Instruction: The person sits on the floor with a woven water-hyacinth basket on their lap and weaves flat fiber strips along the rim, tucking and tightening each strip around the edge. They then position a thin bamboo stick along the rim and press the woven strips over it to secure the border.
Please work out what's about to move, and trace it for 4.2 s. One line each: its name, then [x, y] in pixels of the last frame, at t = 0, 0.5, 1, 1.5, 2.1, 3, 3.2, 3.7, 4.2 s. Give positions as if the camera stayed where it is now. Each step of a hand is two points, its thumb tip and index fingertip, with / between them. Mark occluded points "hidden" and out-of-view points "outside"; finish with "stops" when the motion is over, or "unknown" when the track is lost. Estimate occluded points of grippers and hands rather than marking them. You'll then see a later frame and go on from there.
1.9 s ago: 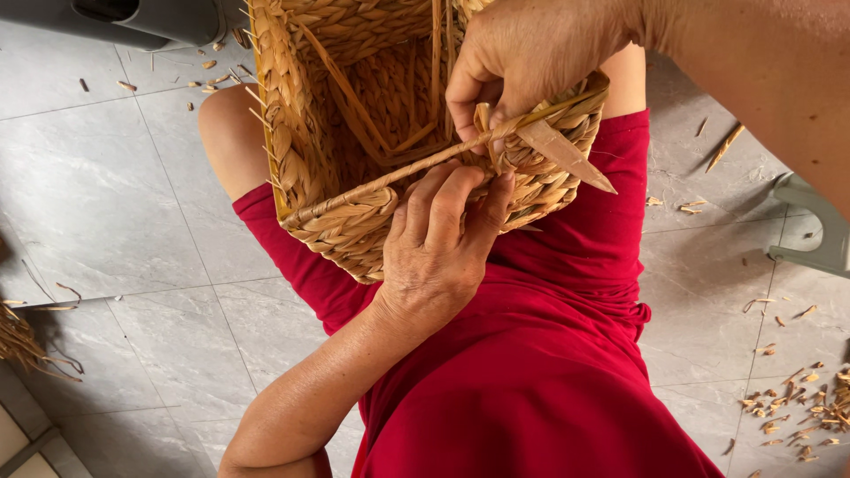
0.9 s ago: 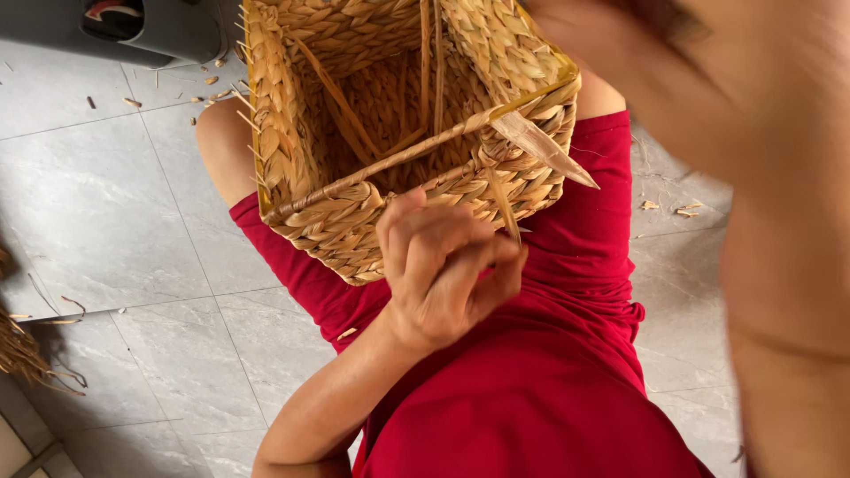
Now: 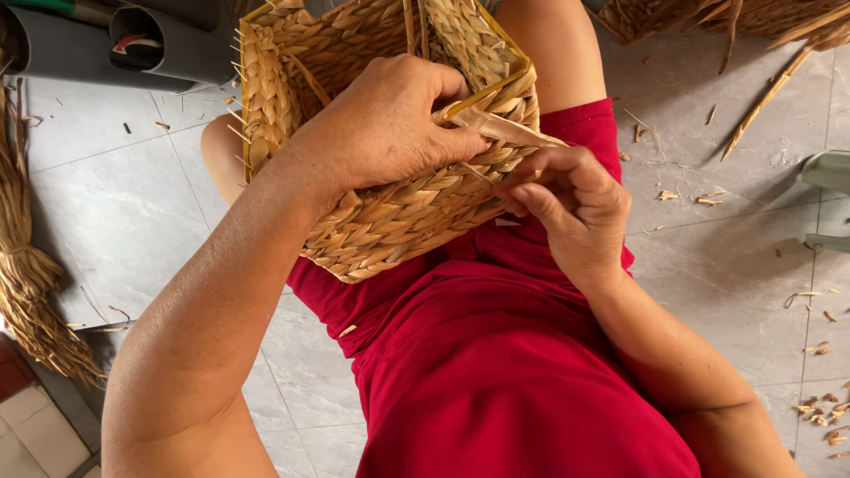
left hand: [477, 144]/[460, 117] [478, 149]/[463, 123] [484, 143]/[475, 121] [490, 149]/[470, 122] [486, 148]/[478, 123] [485, 157]/[473, 125] [485, 154]/[476, 126] [476, 139]/[476, 143] [461, 116]/[487, 127]
right hand: [522, 182]/[527, 167] [514, 157]/[517, 144] [507, 161]/[505, 144] [516, 159]/[513, 143] [512, 165]/[507, 146] [520, 159]/[536, 142] [516, 157]/[530, 148] [508, 148]/[515, 139] [513, 173]/[498, 143]

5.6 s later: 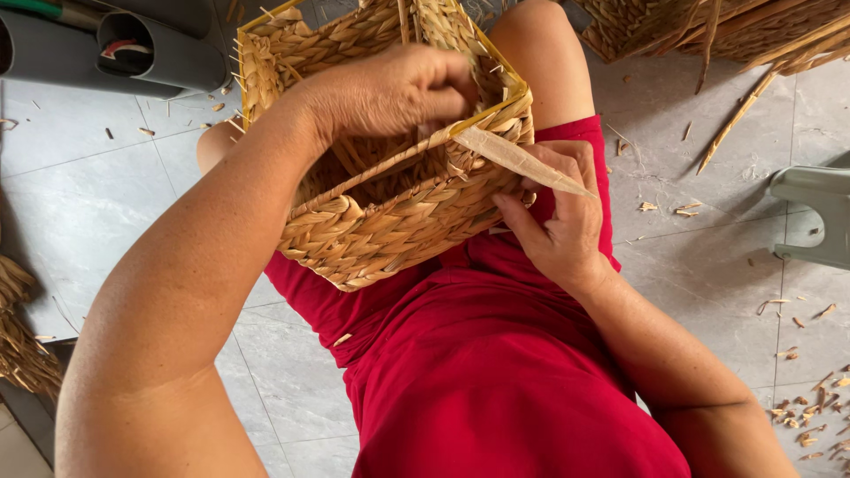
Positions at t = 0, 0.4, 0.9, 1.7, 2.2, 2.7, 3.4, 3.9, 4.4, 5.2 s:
woven water-hyacinth basket: [382, 139] [382, 136] [381, 137] [381, 135] [386, 137] [374, 133] [376, 151] [381, 151] [378, 154] [382, 158]
short pointed fiber strip: [523, 162] [523, 162] [523, 162] [523, 162] [523, 162] [523, 162] [472, 112] [478, 143] [515, 136] [483, 125]
left hand: [461, 104]/[473, 104] [452, 131]/[473, 101] [463, 122]/[468, 114] [414, 215]/[405, 181] [444, 187]/[441, 154] [442, 157]/[445, 100] [480, 171]/[472, 167] [494, 186]/[471, 172] [503, 179]/[482, 174] [476, 174]/[495, 160]
right hand: [502, 191]/[520, 149] [505, 179]/[513, 154] [499, 177]/[509, 157] [458, 184]/[536, 90] [463, 179]/[535, 76] [511, 185]/[558, 124] [553, 86]/[551, 57] [495, 108]/[481, 98] [546, 126]/[560, 119] [515, 211]/[499, 183]

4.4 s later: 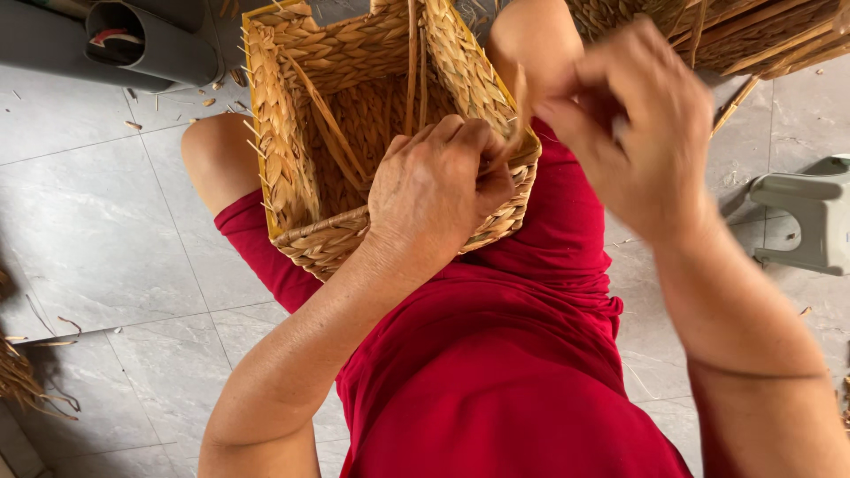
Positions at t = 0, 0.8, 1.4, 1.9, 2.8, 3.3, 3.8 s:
short pointed fiber strip: [518, 113] [486, 101] [484, 128] [488, 128] [487, 147] [491, 145] [511, 173]
left hand: [502, 164]/[481, 159] [476, 158]/[494, 146] [476, 152]/[468, 103] [480, 166]/[473, 161] [490, 176]/[467, 154] [480, 169]/[476, 168] [489, 158]/[472, 168]
right hand: [545, 111]/[559, 103] [511, 198]/[497, 167] [499, 99]/[467, 94] [502, 112]/[486, 99] [499, 133]/[487, 121] [522, 143]/[506, 116] [523, 193]/[533, 195]

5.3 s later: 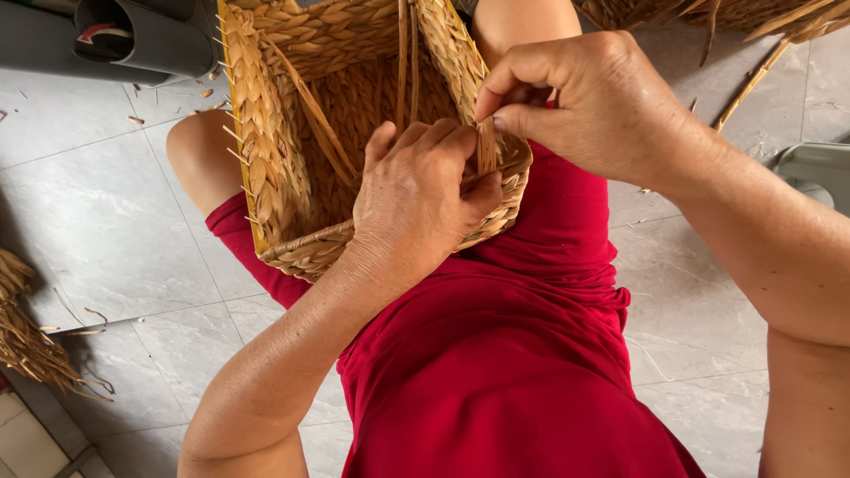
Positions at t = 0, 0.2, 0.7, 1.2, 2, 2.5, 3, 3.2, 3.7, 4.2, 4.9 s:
short pointed fiber strip: [487, 143] [481, 146] [490, 151] [501, 160] [510, 134] [497, 147] [504, 163] [497, 160] [505, 170] [507, 154] [514, 178]
left hand: [496, 177]/[470, 154] [492, 177]/[460, 148] [492, 169]/[468, 162] [492, 151]/[478, 164] [504, 162]/[494, 159] [502, 160]/[489, 157] [521, 181]/[487, 167] [515, 182]/[483, 174] [513, 183]/[477, 166] [497, 172]/[495, 169] [500, 159]/[492, 172]
right hand: [504, 114]/[491, 106] [494, 121]/[475, 113] [501, 155]/[490, 152] [505, 186]/[509, 168] [536, 96]/[544, 87] [511, 130]/[496, 122] [518, 144]/[509, 130] [514, 142]/[515, 135] [521, 158]/[528, 156] [534, 172]/[525, 157] [524, 178]/[541, 173]

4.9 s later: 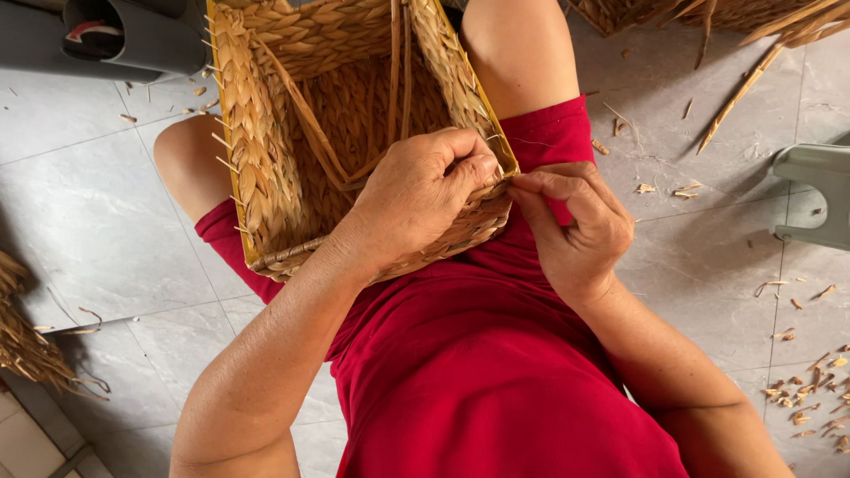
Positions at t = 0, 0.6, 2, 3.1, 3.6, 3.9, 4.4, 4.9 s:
woven water-hyacinth basket: [356, 137] [355, 143] [356, 135] [363, 135] [366, 125] [360, 118] [347, 107] [344, 115]
short pointed fiber strip: [506, 182] [505, 185] [515, 187] hidden hidden hidden [527, 204] hidden
long flat fiber strip: [304, 110] [304, 110] [304, 110] [304, 110] [304, 110] [304, 110] [304, 110] [328, 109]
left hand: [492, 164]/[484, 177] [496, 159]/[489, 172] [491, 191]/[489, 172] [477, 195]/[465, 187] [488, 189]/[477, 181] [488, 203]/[489, 191] [521, 210]/[517, 202] [535, 204]/[536, 191]
right hand: [515, 181]/[532, 178] [513, 184]/[528, 182] [523, 197]/[543, 175] outside outside [637, 60]/[629, 63] [458, 77]/[451, 61] [358, 160]/[396, 139]

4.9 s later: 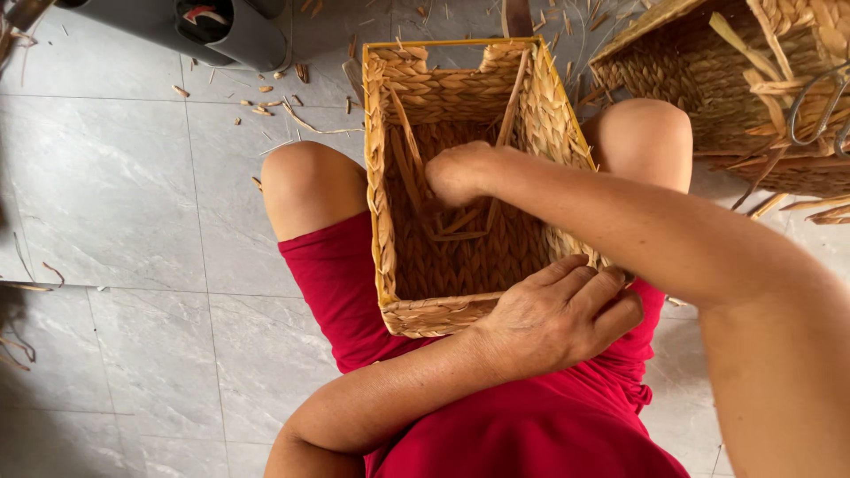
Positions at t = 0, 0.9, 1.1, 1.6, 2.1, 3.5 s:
woven water-hyacinth basket: [475, 193] [531, 248] [531, 248] [531, 248] [546, 241] [511, 221]
long flat fiber strip: [416, 159] outside [804, 321] [658, 339] [683, 285] [628, 270]
left hand: [612, 309]/[618, 300] [794, 406]/[811, 349] [699, 338]/[688, 312] [571, 348]/[551, 337] [599, 293]/[606, 267] [612, 260]/[600, 256]
right hand: [426, 210]/[464, 201] outside outside [713, 327]/[695, 315] [672, 275]/[679, 270] [635, 266]/[644, 234]

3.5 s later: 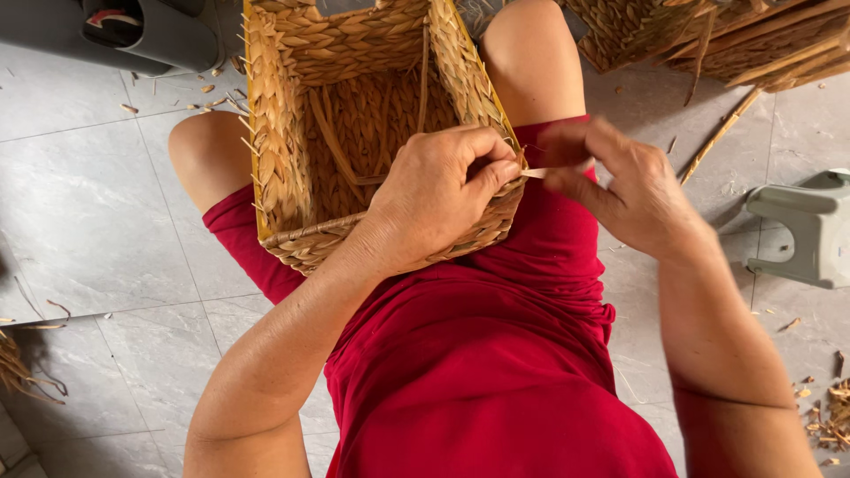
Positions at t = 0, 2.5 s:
long flat fiber strip: [531, 173] [514, 76]

